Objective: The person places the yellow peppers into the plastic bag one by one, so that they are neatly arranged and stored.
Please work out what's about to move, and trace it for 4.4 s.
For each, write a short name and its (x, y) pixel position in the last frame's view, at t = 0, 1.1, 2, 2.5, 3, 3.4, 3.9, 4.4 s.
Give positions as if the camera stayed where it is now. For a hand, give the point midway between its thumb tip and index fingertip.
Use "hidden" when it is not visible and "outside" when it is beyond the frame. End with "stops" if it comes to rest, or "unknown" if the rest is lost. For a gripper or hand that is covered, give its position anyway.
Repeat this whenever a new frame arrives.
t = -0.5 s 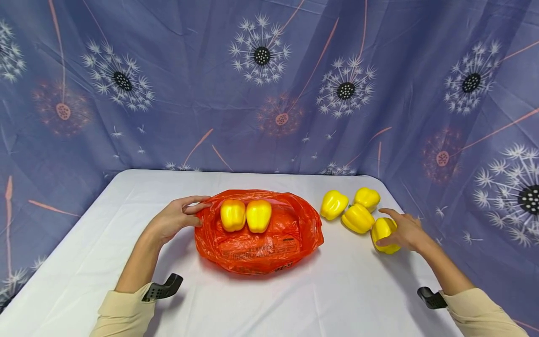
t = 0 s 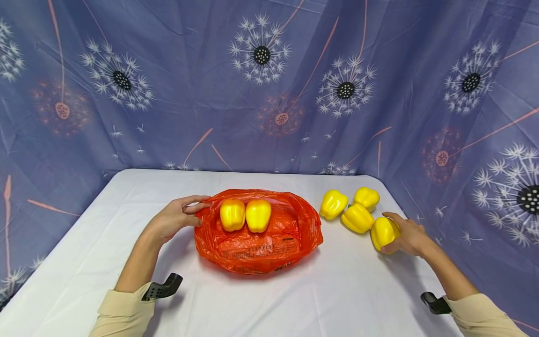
yellow bell pepper: (385, 234) (390, 230) (385, 213) (378, 208) (367, 204) (358, 202) (342, 199) (323, 199)
right hand: (388, 233) (392, 230) (385, 211) (378, 207) (366, 204) (357, 202) (341, 199) (323, 199)

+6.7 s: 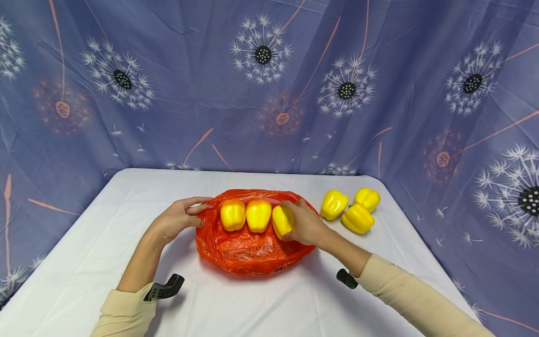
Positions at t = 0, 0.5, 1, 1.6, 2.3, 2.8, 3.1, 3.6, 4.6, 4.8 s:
right hand: (281, 223) (280, 221) (279, 219) (282, 219) (284, 217) (285, 216) (286, 215) (282, 215) (285, 209) (290, 205)

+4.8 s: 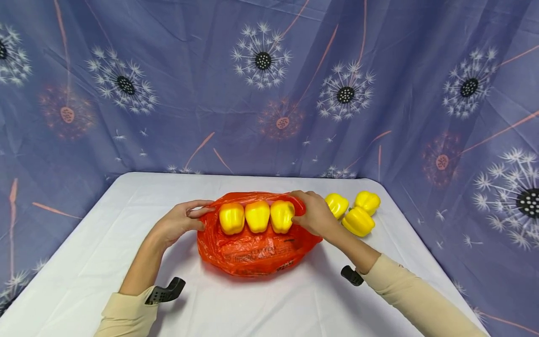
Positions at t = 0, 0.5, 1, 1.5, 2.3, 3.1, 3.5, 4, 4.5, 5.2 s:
right hand: (291, 208) (319, 203) (339, 205) (349, 210) (357, 220) (362, 223) (360, 226) stops

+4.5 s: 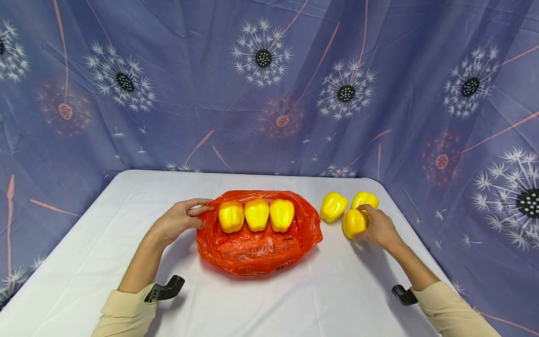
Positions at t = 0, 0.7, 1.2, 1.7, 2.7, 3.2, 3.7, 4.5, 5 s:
yellow bell pepper: (355, 224) (354, 225) (353, 219) (350, 214) (323, 201) (303, 206) (281, 215) (251, 234) (239, 240)
right hand: (358, 226) (357, 227) (355, 219) (350, 214) (321, 201) (299, 206) (277, 216) (245, 238) (234, 242)

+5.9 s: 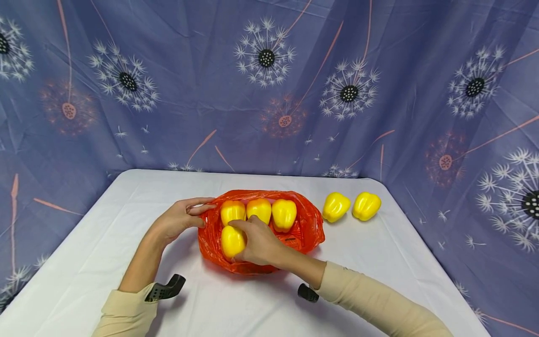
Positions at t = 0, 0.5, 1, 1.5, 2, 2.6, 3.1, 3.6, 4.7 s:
right hand: (228, 245) (227, 245) (226, 246) (226, 245) (236, 235) (261, 220) (290, 204) (319, 193) (335, 199)

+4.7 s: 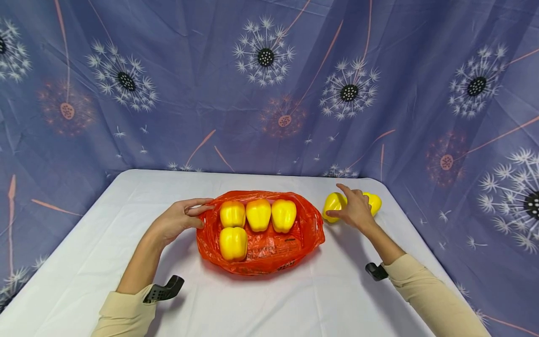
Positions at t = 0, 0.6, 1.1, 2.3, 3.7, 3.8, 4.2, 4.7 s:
yellow bell pepper: (335, 207) (335, 207) (335, 207) (335, 207) (333, 192) (329, 191) (314, 192) (297, 201)
right hand: (335, 199) (335, 204) (336, 205) (335, 205) (331, 191) (328, 191) (312, 193) (294, 202)

